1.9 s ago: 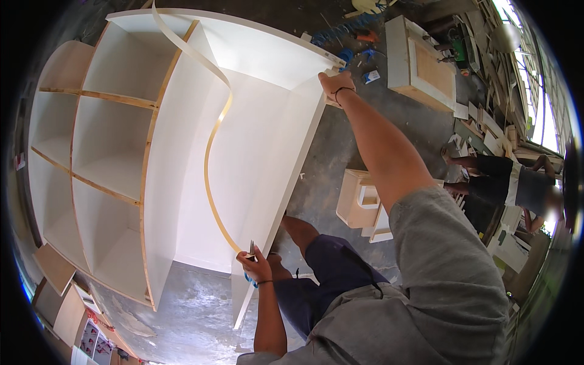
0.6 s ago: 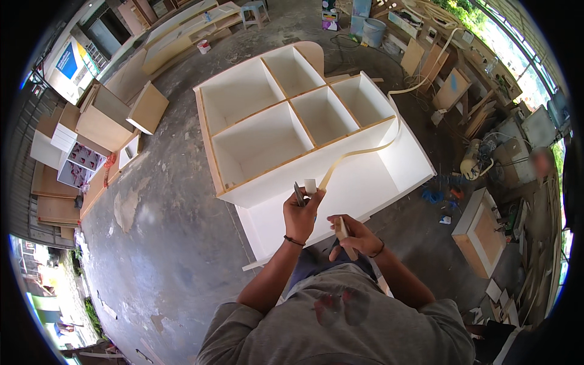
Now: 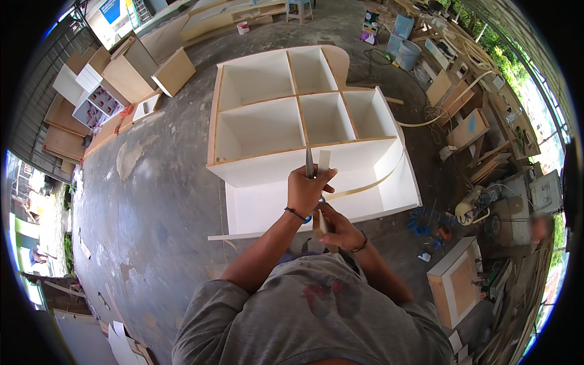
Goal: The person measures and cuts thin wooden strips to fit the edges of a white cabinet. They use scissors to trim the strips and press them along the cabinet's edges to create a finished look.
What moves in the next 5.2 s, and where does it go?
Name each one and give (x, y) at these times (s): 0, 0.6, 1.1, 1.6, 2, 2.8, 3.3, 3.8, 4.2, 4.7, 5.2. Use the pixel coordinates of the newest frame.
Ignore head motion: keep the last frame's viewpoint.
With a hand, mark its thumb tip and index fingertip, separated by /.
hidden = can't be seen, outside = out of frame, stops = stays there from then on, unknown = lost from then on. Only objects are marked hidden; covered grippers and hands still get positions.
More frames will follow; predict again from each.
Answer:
long cream edge banding strip: (394, 170) (424, 176) (345, 131) (366, 164) (372, 167) (376, 187) (377, 179) (399, 166) (368, 153) (374, 148) (404, 143)
blue-handled scissors: (309, 178) (355, 214) (391, 197) (378, 200) (385, 189) (364, 205) stops
small wooden block: (322, 228) (371, 236) (391, 222) (383, 210) (370, 215) (359, 220) (347, 213) stops
left hand: (334, 171)/(329, 178) (344, 155)/(337, 151) (154, 138)/(155, 132) (239, 194)/(235, 187) (315, 218)/(313, 212) (318, 228)/(313, 225) (317, 228)/(312, 226) (292, 212)/(288, 214) (288, 153)/(285, 144) (350, 159)/(348, 147) (376, 150)/(375, 141)
right hand: (320, 241)/(312, 206) (364, 246)/(356, 226) (393, 212)/(387, 207) (382, 199)/(376, 206) (380, 188)/(378, 195) (352, 216)/(359, 212) (367, 185)/(362, 188) (427, 160)/(425, 162) (323, 237)/(321, 240) (375, 147)/(375, 142) (383, 140)/(382, 139)

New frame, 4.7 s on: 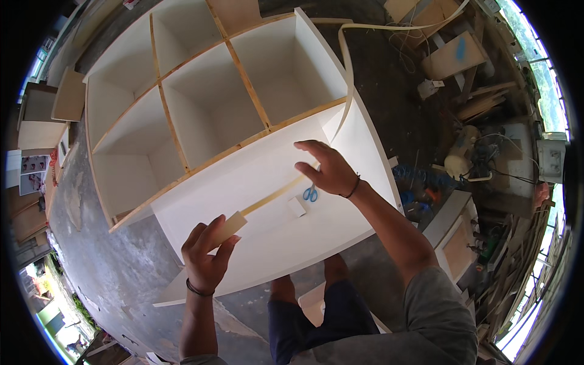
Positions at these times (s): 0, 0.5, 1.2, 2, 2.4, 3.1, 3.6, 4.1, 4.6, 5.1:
long cream edge banding strip: (290, 185) (367, 133) (346, 182) (351, 169) (350, 167) (345, 168) (348, 163) (342, 170) (344, 167) (339, 162)
left hand: (237, 238)/(224, 218) (303, 164)/(299, 144) (328, 113)/(328, 104) (330, 113)/(331, 106) (331, 114)/(332, 106) (331, 113)/(332, 107) (332, 114)/(332, 107) (292, 134)/(292, 123) (291, 134)/(291, 126) (275, 136)/(274, 128)
right hand: (299, 165)/(298, 148) (316, 136)/(316, 128) (351, 104)/(351, 88) (348, 108)/(356, 88) (348, 110)/(356, 87) (347, 104)/(353, 95) (341, 104)/(353, 103) (343, 105)/(357, 103) stops

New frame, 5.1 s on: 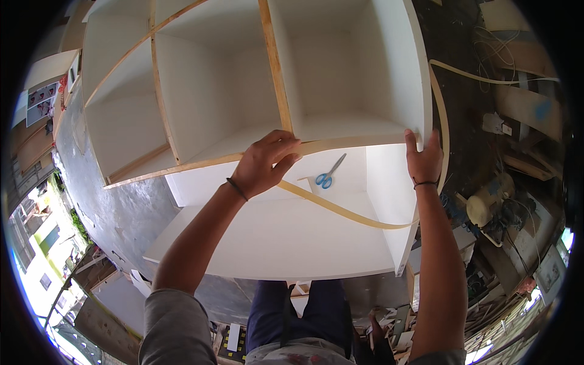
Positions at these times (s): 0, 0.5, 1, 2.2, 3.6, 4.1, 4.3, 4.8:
long cream edge banding strip: (365, 221) (345, 203) (344, 202) (318, 200) (299, 190) (315, 173) (312, 188) (232, 249)
left hand: (297, 157)/(299, 144) (264, 157)/(265, 149) (264, 156)/(265, 149) (267, 146)/(268, 146) (251, 190)/(250, 175) (224, 190)/(231, 187) (201, 234)/(206, 233) (219, 299)/(222, 296)
right hand: (407, 131)/(424, 130) (411, 130)/(429, 130) (412, 130)/(426, 131) (308, 140)/(306, 135) (313, 123)/(321, 108) (313, 188)/(335, 167) (318, 199)/(328, 189) (225, 247)/(231, 247)

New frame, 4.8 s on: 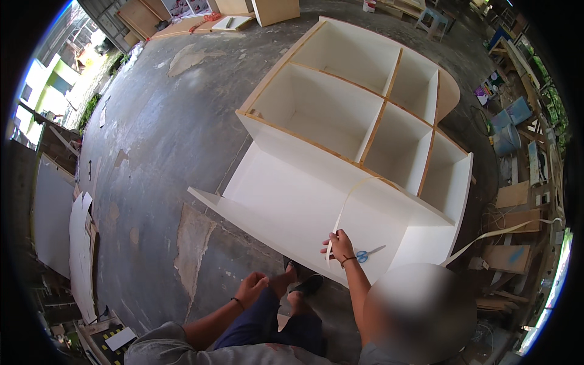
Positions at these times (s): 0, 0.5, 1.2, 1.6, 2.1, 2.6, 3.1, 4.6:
long cream edge banding strip: (332, 239) (308, 214) (316, 161) (323, 162) (360, 193) (289, 202) (314, 224) (340, 161)
left hand: (266, 279)/(265, 280) (307, 223)/(319, 223) (263, 136)/(266, 130) (254, 135)/(257, 132) (254, 135)/(257, 133) (266, 131)/(268, 130) (258, 126)/(262, 124) (266, 127)/(275, 124)
right hand: (331, 233)/(330, 238) (329, 187)/(321, 186) (372, 193)/(372, 192) (396, 184)/(404, 168) (386, 204)/(390, 205) (310, 215)/(309, 213) (280, 217)/(279, 219) (372, 183)/(378, 191)

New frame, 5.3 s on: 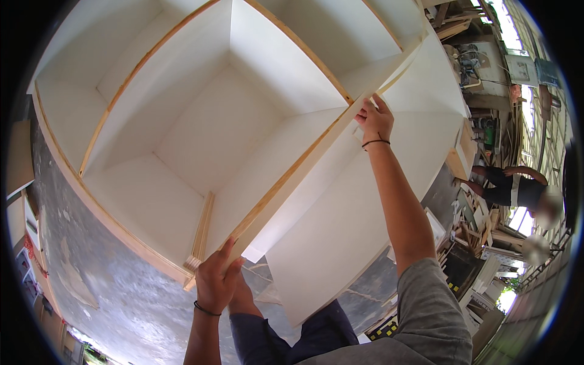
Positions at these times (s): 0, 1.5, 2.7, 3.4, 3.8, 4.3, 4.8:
long cream edge banding strip: (319, 151) (321, 148) (341, 125) (327, 140) (320, 150) (293, 175) (286, 181)
left hand: (241, 260)/(232, 238) (241, 253)/(232, 232) (238, 255)/(228, 236) (238, 255)/(230, 233) (240, 251)/(231, 229) (242, 247)/(233, 227) (242, 243)/(233, 225)
right hand: (365, 99)/(370, 95) (351, 105)/(363, 100) (393, 52)/(396, 60) (367, 83)/(385, 76) (343, 125)/(338, 121) (321, 151)/(316, 147) (305, 170)/(299, 163)

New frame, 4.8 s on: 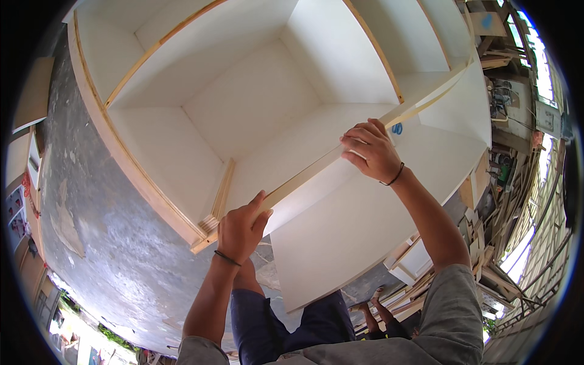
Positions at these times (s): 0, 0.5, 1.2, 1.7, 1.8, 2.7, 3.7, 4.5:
long cream edge banding strip: (328, 159) (326, 162) (342, 150) (283, 227) (287, 249) (264, 205) (284, 193) (361, 135)
left hand: (269, 212)/(263, 191) (269, 212)/(264, 192) (271, 211)/(263, 193) (218, 264)/(211, 255) (208, 268)/(205, 264) (200, 252)/(196, 248) (205, 245)/(202, 241) (268, 208)/(258, 189)
right hand: (347, 153)/(344, 145) (345, 156)/(342, 147) (292, 186)/(289, 181) (290, 182)/(288, 181) (292, 181)/(290, 180) (293, 181)/(291, 179) (237, 220)/(237, 194) (360, 209)/(369, 190)

